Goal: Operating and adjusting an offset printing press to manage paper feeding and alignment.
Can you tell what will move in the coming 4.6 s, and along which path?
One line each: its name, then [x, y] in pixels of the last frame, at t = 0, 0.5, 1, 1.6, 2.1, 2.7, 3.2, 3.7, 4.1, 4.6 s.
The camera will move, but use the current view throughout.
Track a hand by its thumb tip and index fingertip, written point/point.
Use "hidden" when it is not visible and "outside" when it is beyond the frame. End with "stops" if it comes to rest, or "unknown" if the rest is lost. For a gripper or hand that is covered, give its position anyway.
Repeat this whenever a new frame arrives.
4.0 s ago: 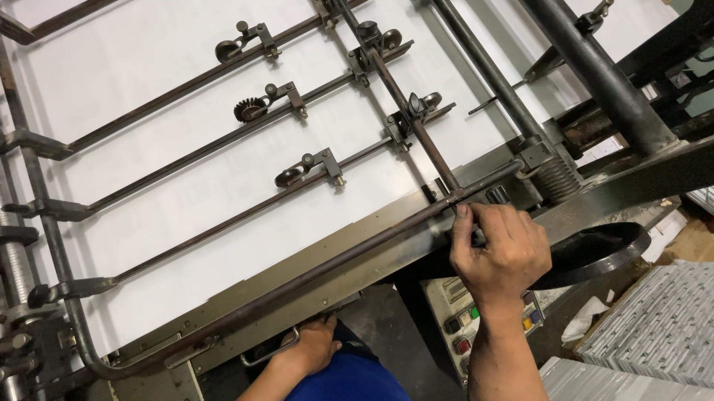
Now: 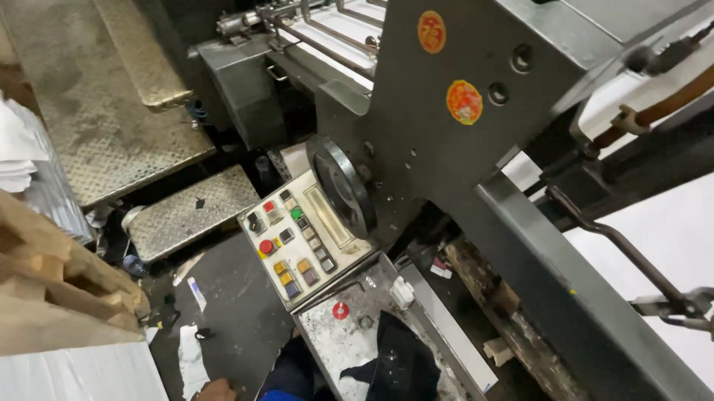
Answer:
black control lever handle: hidden hidden hidden hidden [251, 98] [302, 75] [325, 115] [319, 113] [304, 110] [296, 65]
left hand: [244, 387]/[235, 382] [246, 389]/[240, 385] [219, 329]/[214, 323] [179, 238]/[183, 227] [216, 189]/[226, 181] [256, 154]/[270, 151] [271, 178]/[278, 179] [271, 163]/[281, 167] [268, 171]/[278, 177] [267, 174]/[278, 175]
right hand: [635, 127]/[650, 123] [600, 142]/[612, 134] [587, 217]/[601, 208] [387, 251]/[405, 243] [257, 99]/[265, 76] [308, 66]/[316, 66] [333, 102]/[322, 112] [330, 98]/[322, 111] [327, 90]/[320, 107] [314, 47]/[317, 63]

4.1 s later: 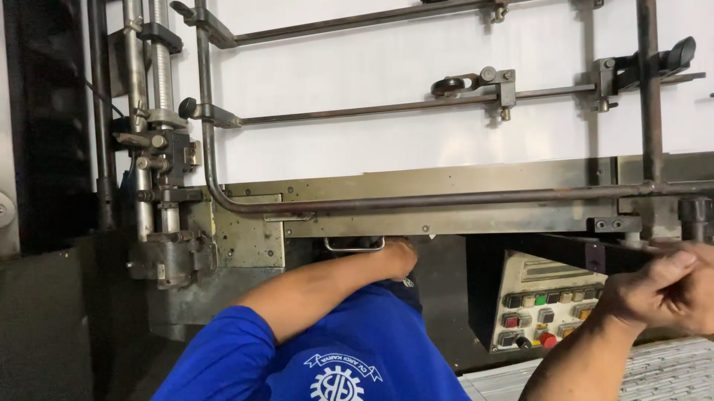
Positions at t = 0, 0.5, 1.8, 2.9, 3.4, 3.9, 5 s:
black control lever handle: [676, 292] [680, 288] [690, 289] hidden hidden hidden [707, 297]
left hand: [397, 268]/[402, 259] [400, 271]/[397, 257] [397, 265]/[397, 243] [400, 267]/[400, 261] [405, 270]/[407, 262] [401, 270]/[398, 257] [399, 268]/[407, 235]
right hand: [693, 253]/[657, 260] [688, 251]/[666, 246] [697, 252]/[669, 249] unknown

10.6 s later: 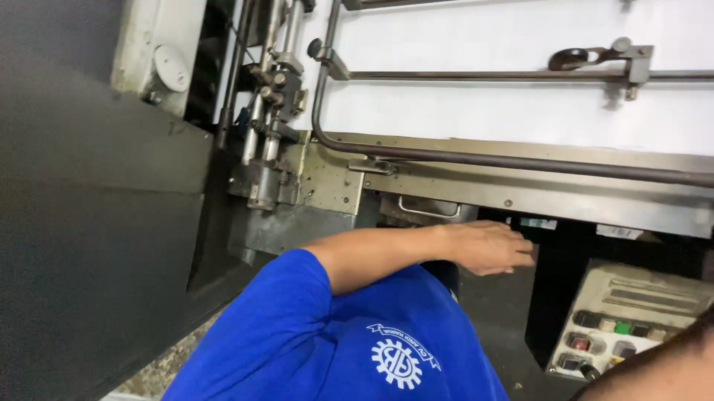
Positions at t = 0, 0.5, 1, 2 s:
left hand: [503, 271]/[520, 261] [545, 243]/[570, 226] [543, 227]/[575, 201] [546, 234]/[580, 199]

